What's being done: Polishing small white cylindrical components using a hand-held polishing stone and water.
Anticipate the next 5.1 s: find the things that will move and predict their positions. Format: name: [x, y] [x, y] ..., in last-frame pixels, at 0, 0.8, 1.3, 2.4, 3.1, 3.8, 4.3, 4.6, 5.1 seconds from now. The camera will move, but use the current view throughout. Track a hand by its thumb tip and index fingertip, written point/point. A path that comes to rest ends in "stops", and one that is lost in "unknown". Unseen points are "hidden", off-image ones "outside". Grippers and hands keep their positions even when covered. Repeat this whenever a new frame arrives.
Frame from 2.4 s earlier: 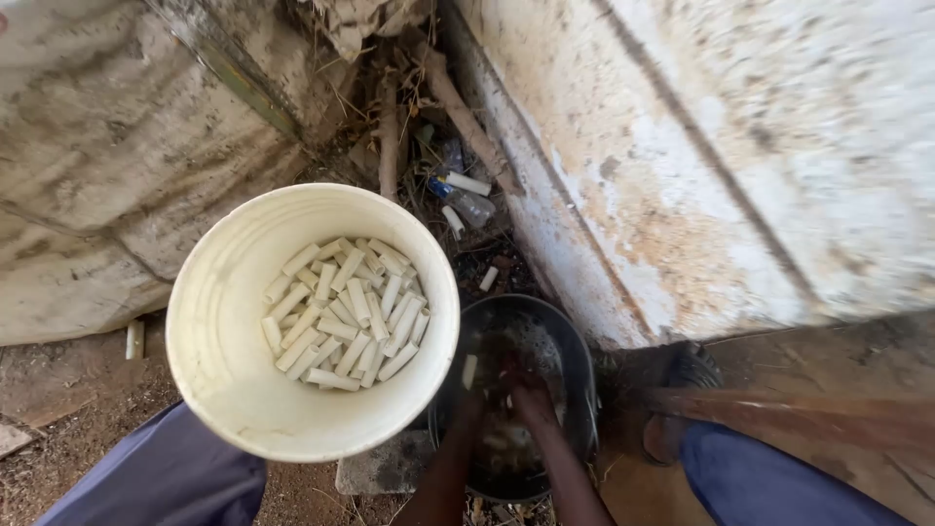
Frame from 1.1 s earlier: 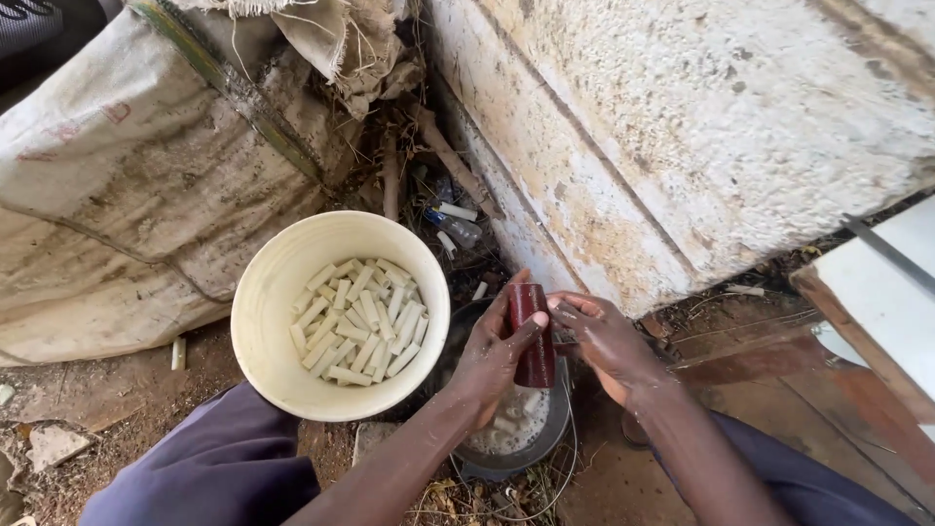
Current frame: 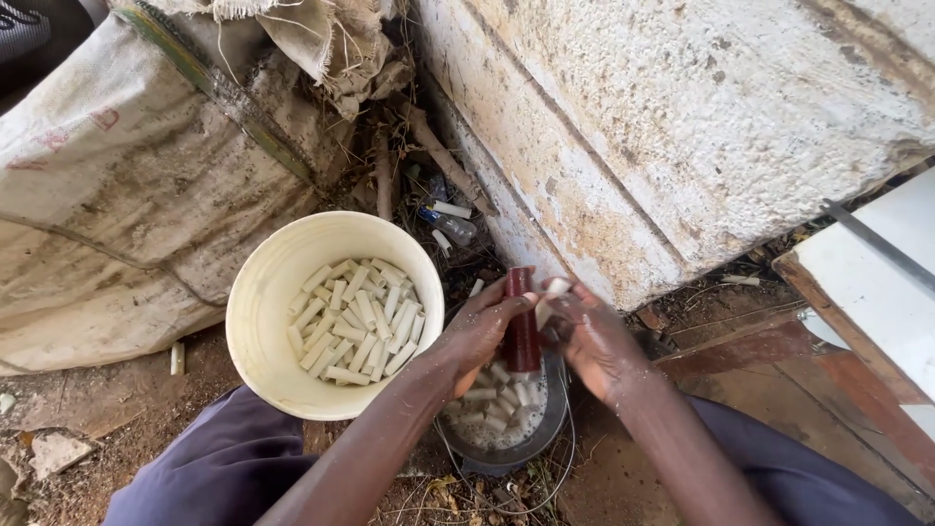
dark red polishing stone: [522, 319] [523, 353] [531, 300] [508, 288] [504, 271] [522, 294] [494, 295] [519, 283] [516, 282]
small white tube: [551, 300] [566, 301] [595, 282] [537, 303] [560, 267] [553, 265] [526, 273] [582, 249] [579, 272]
left hand: [541, 299]/[526, 278] [552, 345]/[541, 333] [533, 296]/[522, 301] [502, 291]/[513, 281] [494, 258]/[503, 257] [488, 288]/[504, 280] [473, 289]/[491, 284] [483, 276]/[499, 279] [503, 276]/[502, 280]
right hand: [549, 293]/[544, 284] [534, 311]/[535, 305] [563, 274]/[566, 272] [512, 306]/[516, 301] [547, 280]/[560, 262] [538, 264]/[537, 261] [507, 272]/[506, 273] [575, 247]/[572, 246] [577, 268]/[570, 266]

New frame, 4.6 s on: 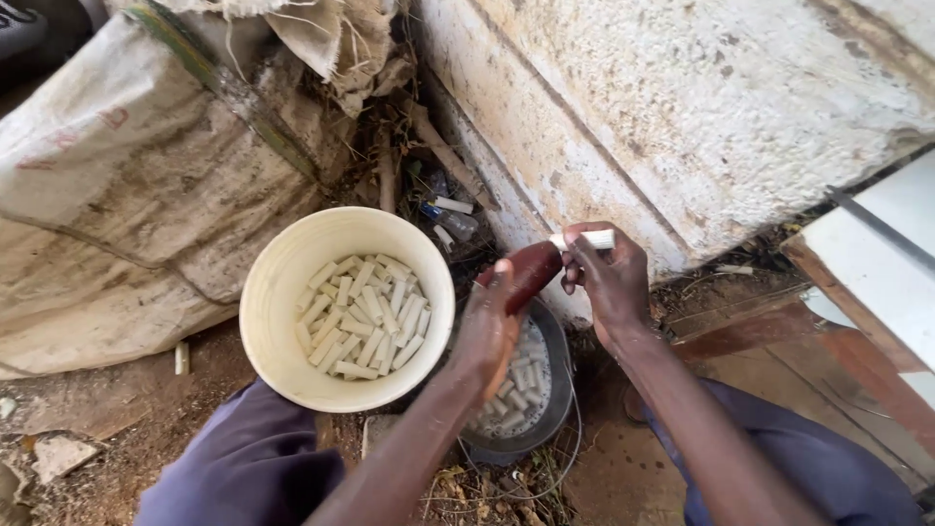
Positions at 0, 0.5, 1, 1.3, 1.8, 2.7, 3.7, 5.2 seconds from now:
small white tube: [584, 240] [582, 263] [536, 297] [548, 285] [553, 285] [563, 263] [585, 261] [559, 267]
left hand: [492, 267]/[506, 271] [511, 267]/[507, 271] [504, 259]/[513, 263] [513, 269]/[525, 262] [506, 276]/[514, 272] [511, 272]/[516, 266] [501, 259]/[495, 265] [517, 257]/[525, 258]
right hand: [578, 238]/[575, 238] [581, 258]/[574, 257] [522, 304]/[524, 301] [540, 293]/[539, 292] [554, 280]/[547, 288] [566, 260]/[561, 255] [574, 255]/[574, 251] [549, 273]/[561, 259]

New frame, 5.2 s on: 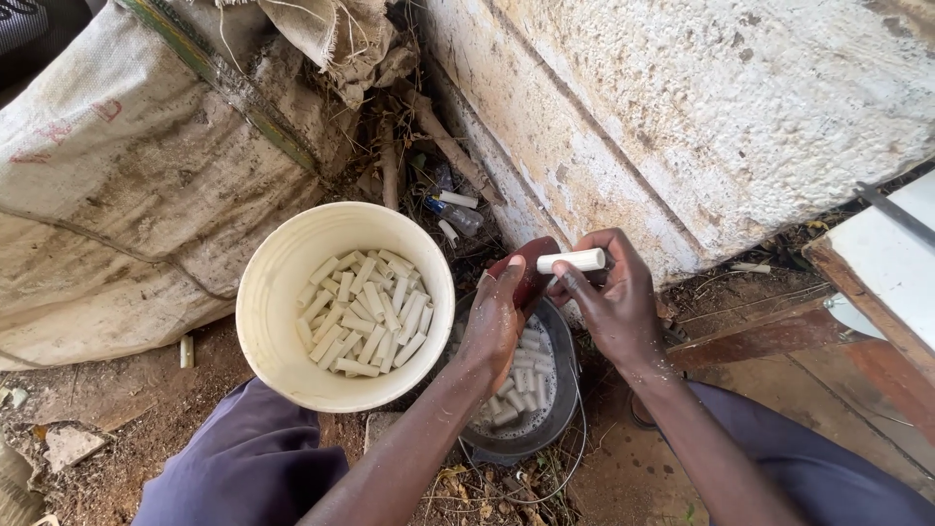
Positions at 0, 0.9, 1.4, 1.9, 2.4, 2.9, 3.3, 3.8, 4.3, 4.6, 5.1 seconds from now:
dark red polishing stone: [529, 269] [533, 276] [528, 269] [513, 255] [516, 265] [513, 265] [511, 262] [516, 256] [510, 256] [512, 249] [519, 280]
small white tube: [571, 262] [565, 278] [596, 251] [545, 278] [562, 267] [556, 273] [558, 275] [552, 278] [551, 271] [541, 275] [568, 282]
left hand: [526, 251]/[535, 252] [510, 284]/[522, 275] [523, 261]/[511, 266] [491, 251]/[491, 252] [504, 259]/[508, 261] [505, 253]/[502, 257] [482, 262]/[480, 267] [489, 259]/[494, 262] [482, 259]/[490, 264] [489, 252]/[482, 256] [508, 267]/[495, 270]
right hand: [560, 267]/[573, 253] [550, 284]/[545, 283] [590, 245]/[586, 242] [562, 269]/[538, 294] [553, 271]/[562, 260] [540, 272]/[544, 279] [542, 278]/[548, 288] [549, 278]/[549, 286] [546, 277]/[546, 275] [551, 273]/[538, 289] [559, 279]/[564, 280]

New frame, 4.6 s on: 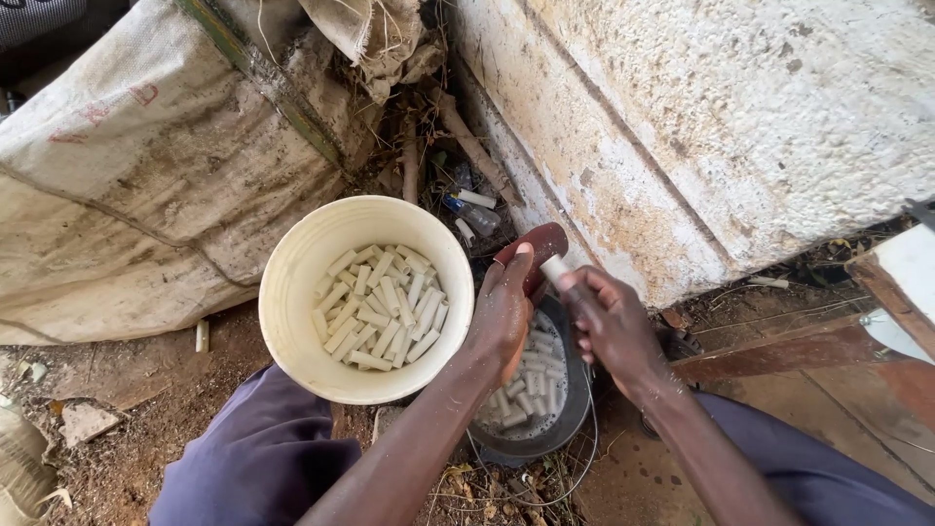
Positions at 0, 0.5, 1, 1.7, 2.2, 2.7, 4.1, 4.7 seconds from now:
dark red polishing stone: [536, 254] [539, 285] hidden hidden [550, 322] [549, 272] stops
small white tube: [564, 281] [587, 290] [568, 326] [541, 377] [582, 310] [596, 274] [607, 271] [622, 262]
left hand: [515, 255]/[504, 260] [530, 272]/[514, 274] [501, 406]/[494, 416] [514, 366]/[516, 373] [568, 296]/[557, 297] [572, 295]/[560, 265] [580, 274]/[571, 268] [559, 269]/[557, 262]
right hand: [574, 279]/[560, 295] [578, 286]/[582, 287] [527, 401]/[528, 401] [544, 379]/[537, 355] [597, 301]/[576, 283] [612, 264]/[602, 252] [616, 255]/[632, 266] [636, 249]/[640, 243]

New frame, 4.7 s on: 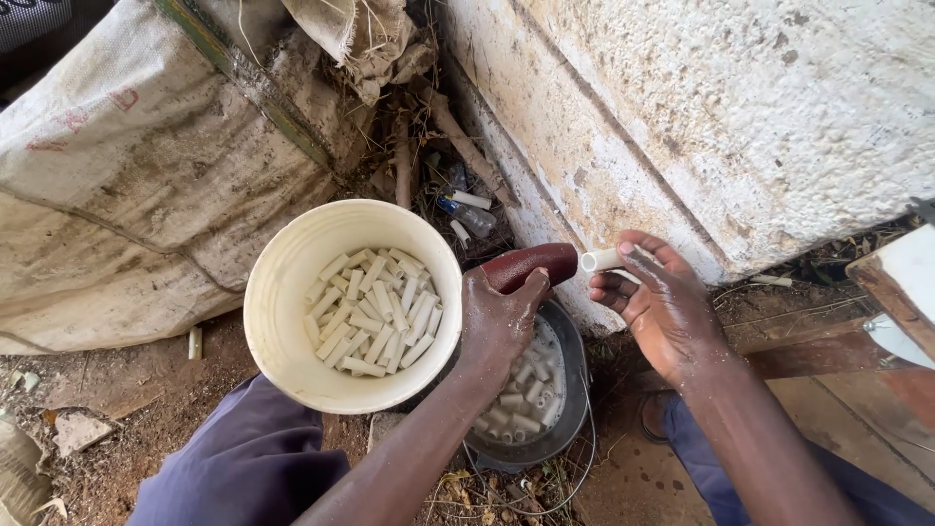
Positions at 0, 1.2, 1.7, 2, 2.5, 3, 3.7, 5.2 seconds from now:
dark red polishing stone: [527, 269] [548, 276] [546, 277] [545, 266] [547, 263] [538, 253] [554, 264] [552, 281]
small white tube: [608, 260] [593, 272] [584, 266] [595, 267] [573, 272] [598, 268] [587, 275] [594, 260]
left hand: [541, 269]/[540, 261] [563, 288]/[576, 230] [529, 256]/[543, 252] [531, 241]/[542, 244] [537, 255]/[556, 234] [517, 257]/[530, 233] [556, 277]/[559, 244] [517, 277]/[531, 273]
right hand: [621, 246]/[627, 240] [597, 274]/[593, 277] [575, 278]/[580, 257] [609, 250]/[593, 249] [588, 260]/[580, 246] [612, 256]/[581, 245] [594, 265]/[594, 252] [609, 229]/[606, 239]

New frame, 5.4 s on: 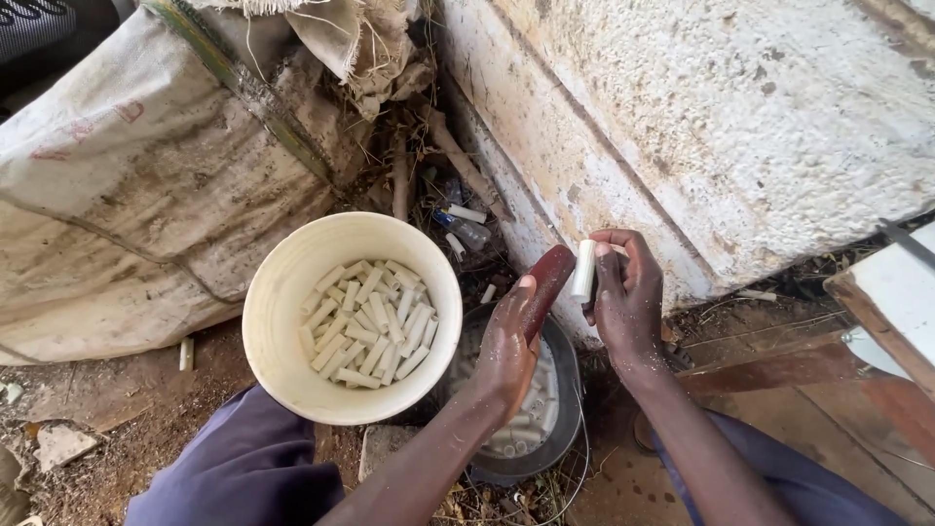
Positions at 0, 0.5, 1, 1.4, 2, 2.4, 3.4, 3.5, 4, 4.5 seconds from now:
small white tube: [583, 270] [552, 291] [569, 284] [569, 279] [559, 297] [549, 313] hidden hidden [578, 277] [563, 293]
left hand: [518, 290]/[529, 280] [529, 273]/[546, 270] [530, 282]/[547, 271] [519, 279]/[525, 279] [542, 297]/[550, 275] [509, 279]/[518, 274] [530, 287]/[587, 311] [540, 293]/[541, 256] [540, 328]/[527, 286] [539, 295]/[543, 278]
right hand: [610, 245]/[597, 240] [566, 263]/[563, 272] [583, 249]/[580, 257] [596, 254]/[582, 258] [562, 276]/[560, 288] [546, 270]/[553, 271] [554, 258]/[557, 265] [564, 256]/[564, 272] [590, 262]/[579, 246] [571, 259]/[572, 255]

